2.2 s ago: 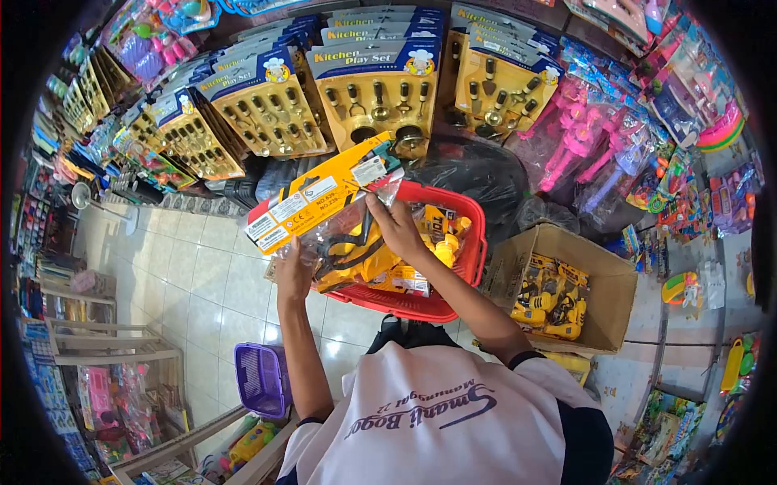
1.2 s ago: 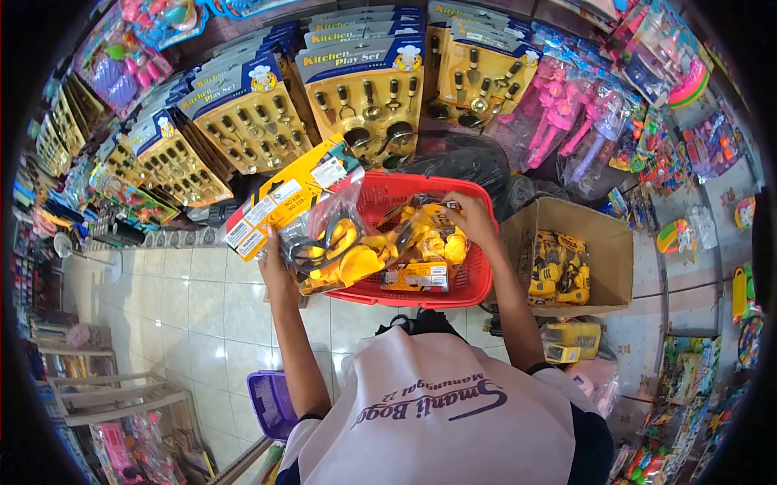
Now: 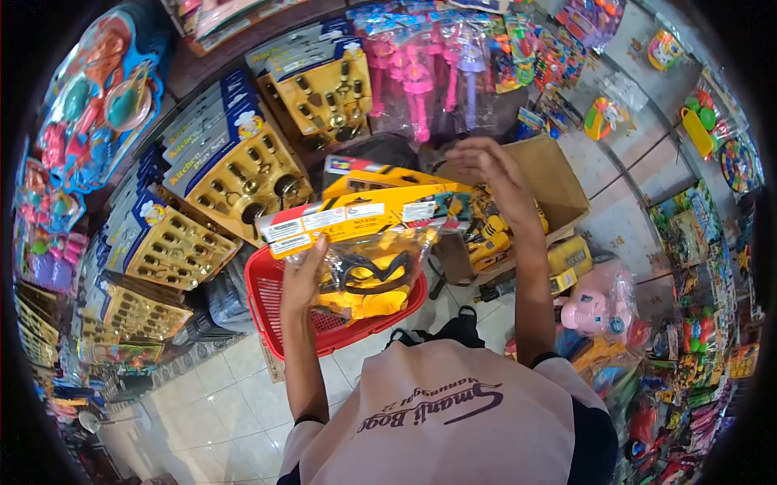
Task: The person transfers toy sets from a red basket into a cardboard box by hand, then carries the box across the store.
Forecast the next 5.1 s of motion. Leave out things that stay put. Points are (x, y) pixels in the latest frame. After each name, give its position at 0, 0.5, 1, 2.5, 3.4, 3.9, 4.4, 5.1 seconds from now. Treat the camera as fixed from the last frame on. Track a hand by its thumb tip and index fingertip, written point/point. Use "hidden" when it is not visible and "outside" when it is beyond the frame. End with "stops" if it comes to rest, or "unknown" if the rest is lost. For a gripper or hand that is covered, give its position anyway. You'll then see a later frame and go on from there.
yellow toy tool pack with black goggles: (367, 251) (465, 184) (518, 166) (500, 192) (479, 208) (485, 204) (480, 207) (477, 210)
yellow toy tool pack: (382, 182) (528, 190) (549, 182) (565, 172) (558, 174) (560, 164) (540, 167) (538, 177)
left hand: (321, 242)/(321, 224) (437, 160)/(431, 147) (511, 138)/(501, 131) (504, 181)/(501, 170) (506, 245)/(499, 220) (506, 222)/(490, 207) (489, 226)/(477, 193) (533, 173)/(526, 167)
right hand: (478, 154)/(458, 147) (550, 152)/(535, 156) (577, 146)/(560, 153) (600, 162)/(594, 159) (591, 159)/(587, 160) (593, 155)/(587, 153) (570, 161)/(564, 153) (579, 167)/(576, 163)

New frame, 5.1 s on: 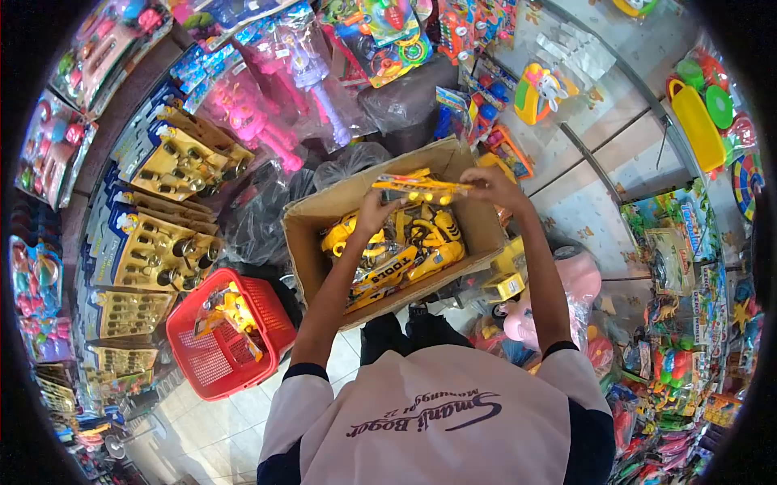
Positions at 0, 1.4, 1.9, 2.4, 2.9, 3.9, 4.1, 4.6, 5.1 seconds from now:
yellow toy tool pack: (422, 201) (421, 223) stops
yellow toy tool pack with wrench: (227, 306) (227, 306) (227, 306) (227, 306) (227, 306) (219, 316) (214, 318) (182, 318) (196, 331)
left hand: (405, 203)/(400, 192) (396, 285)/(400, 253) (380, 316)/(390, 310) (328, 350)/(334, 343) (312, 392)/(315, 386) (190, 334)/(189, 329) (174, 337)/(173, 332) (148, 348)/(133, 339) (160, 357)/(150, 339)
right hand: (467, 194)/(465, 186) (426, 272)/(412, 254) (435, 263)/(435, 264) (410, 321)/(411, 321) (350, 356)/(356, 353) (195, 327)/(182, 310) (192, 322)/(191, 311) (165, 320)/(162, 314) (184, 320)/(187, 321)

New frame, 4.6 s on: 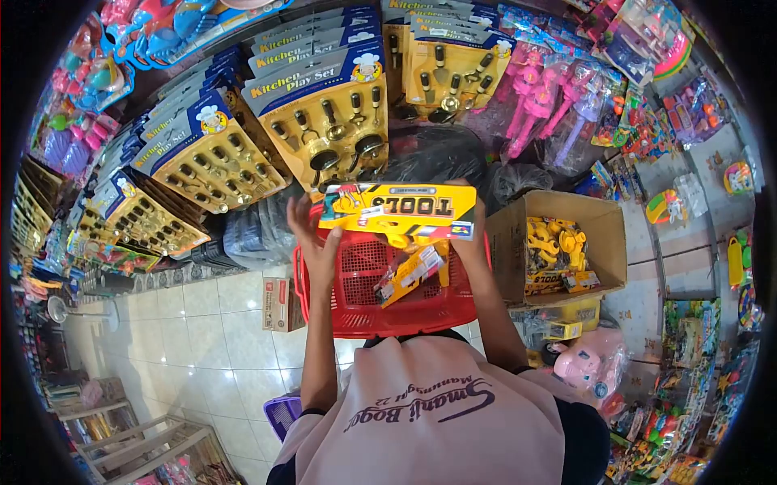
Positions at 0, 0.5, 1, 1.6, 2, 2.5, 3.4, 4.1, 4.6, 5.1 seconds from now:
yellow toy tool pack with wrench: (397, 216) (377, 242) (345, 233) (352, 237) (392, 255) (388, 252) hidden (610, 261) (578, 216) (545, 254)
yellow toy tool pack with coiled black goggles: (415, 269) (415, 269) (417, 264) (423, 277) (419, 290) (409, 277) (572, 319) (629, 293) (642, 270) (634, 265)
left hand: (341, 225)/(300, 197) (335, 247)/(322, 214) (302, 242)/(300, 228) (316, 253)/(319, 241) (350, 270)/(356, 254) (342, 284)/(349, 266) (540, 243)/(545, 248) (633, 255)/(632, 254) (583, 187)/(586, 189) (555, 227)/(554, 227)
right hand: (442, 205)/(444, 195) (443, 220)/(426, 223) (430, 274)/(443, 264) (442, 257)/(446, 259) (506, 265)/(506, 270) (475, 249)/(472, 256) (594, 340)/(599, 317) (655, 299)/(657, 290) (664, 285)/(662, 282) (659, 272)/(656, 269)

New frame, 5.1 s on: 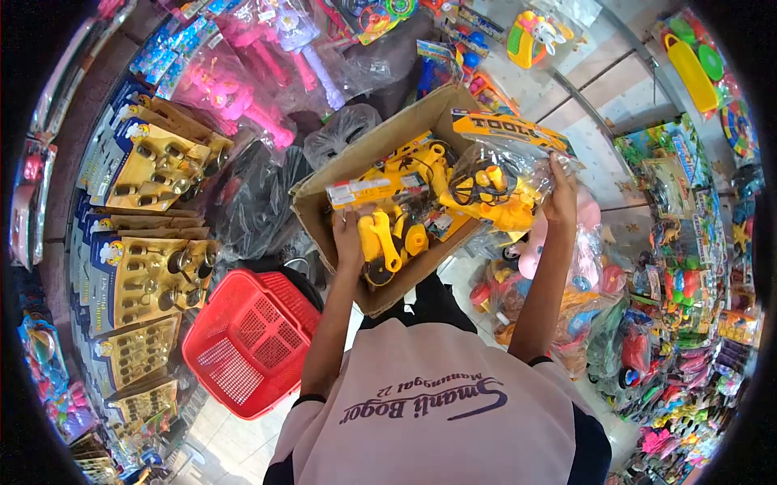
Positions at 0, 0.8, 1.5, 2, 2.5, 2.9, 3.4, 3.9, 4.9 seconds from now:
yellow toy tool pack with coiled black goggles: (501, 172) (457, 157) (436, 184) (435, 185) (441, 184) (441, 184) (441, 184) (440, 194) (413, 184)
left hand: (349, 207)/(356, 200) (391, 214)/(378, 187) (384, 206)/(368, 182) (404, 199)/(389, 177) (401, 203)/(384, 181) (401, 200)/(383, 179) (411, 240)/(386, 203) (326, 207)/(306, 180) (314, 209)/(322, 215)
right hand: (554, 157)/(547, 153) (476, 122)/(469, 122) (442, 148)/(455, 137) (445, 157)/(454, 145) (436, 207)/(433, 164) (439, 210)/(436, 166) (498, 235)/(508, 226) (453, 266)/(437, 262) (435, 271)/(449, 253)

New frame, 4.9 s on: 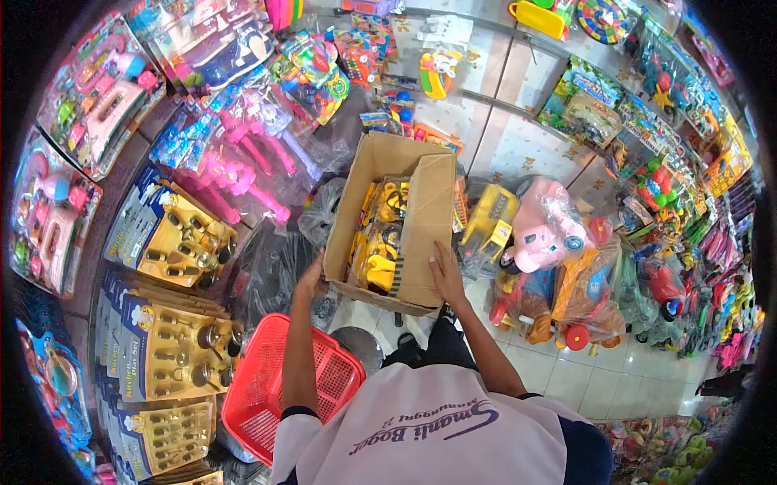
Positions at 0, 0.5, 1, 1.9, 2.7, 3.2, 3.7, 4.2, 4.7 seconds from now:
yellow toy tool pack with wrench: (380, 257) (386, 254) (394, 256) (393, 256) (382, 256) (358, 243) (356, 232) stops
yellow toy tool pack with coiled black goggles: (391, 204) (390, 201) (387, 202) (386, 198) (403, 201) (413, 206) (417, 207) (421, 213) (423, 219)
left hand: (323, 248)/(330, 261) (331, 243)/(346, 255) (341, 250)/(359, 264) (333, 256)/(323, 238) (346, 275)/(313, 248) (323, 267)/(305, 248) (308, 250)/(301, 232) (311, 246)/(314, 244) (310, 246)/(308, 253)
right hand: (433, 260)/(438, 243) (446, 248)/(449, 231) (456, 239)/(455, 222) (451, 245)/(452, 226) (438, 258)/(431, 255) (410, 269)/(398, 265) (471, 200)/(479, 185) (473, 218)/(479, 219) (470, 214)/(477, 218)

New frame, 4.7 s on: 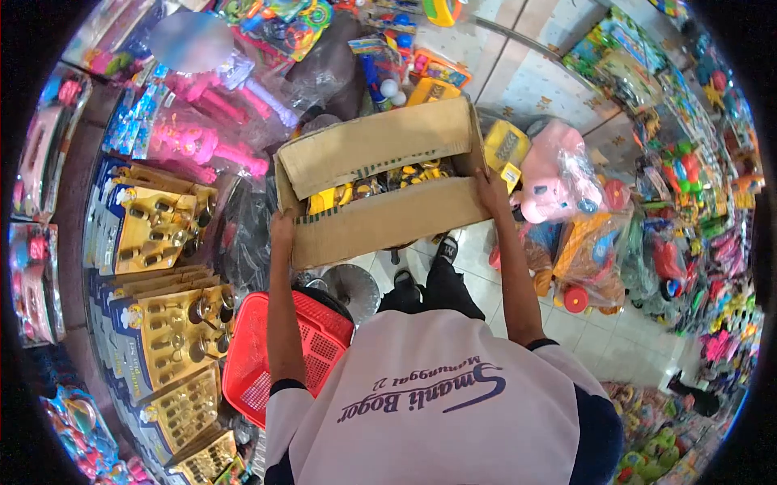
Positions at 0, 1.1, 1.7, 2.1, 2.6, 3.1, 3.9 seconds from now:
yellow toy tool pack with wrench: (338, 196) (512, 244) (611, 334) (637, 363) (661, 362) (673, 369) (690, 369)
yellow toy tool pack with coiled black goggles: (420, 176) (569, 290) (616, 382) (631, 409) (653, 399) (664, 400) (683, 394)
brown cardboard box: (381, 183) (533, 264) (604, 351) (624, 382) (647, 378) (662, 381) (681, 379)
left hand: (290, 207)/(289, 212) (439, 192)/(432, 189) (595, 276)/(587, 265) (643, 323)/(637, 316) (667, 328)/(662, 323) (677, 337)/(672, 335) (694, 346)/(691, 343)
right hand: (478, 169)/(485, 172) (592, 324)/(587, 326) (606, 411)/(598, 411) (605, 435)/(596, 435) (627, 425)/(620, 425) (646, 420)/(641, 421) (669, 410)/(663, 412)

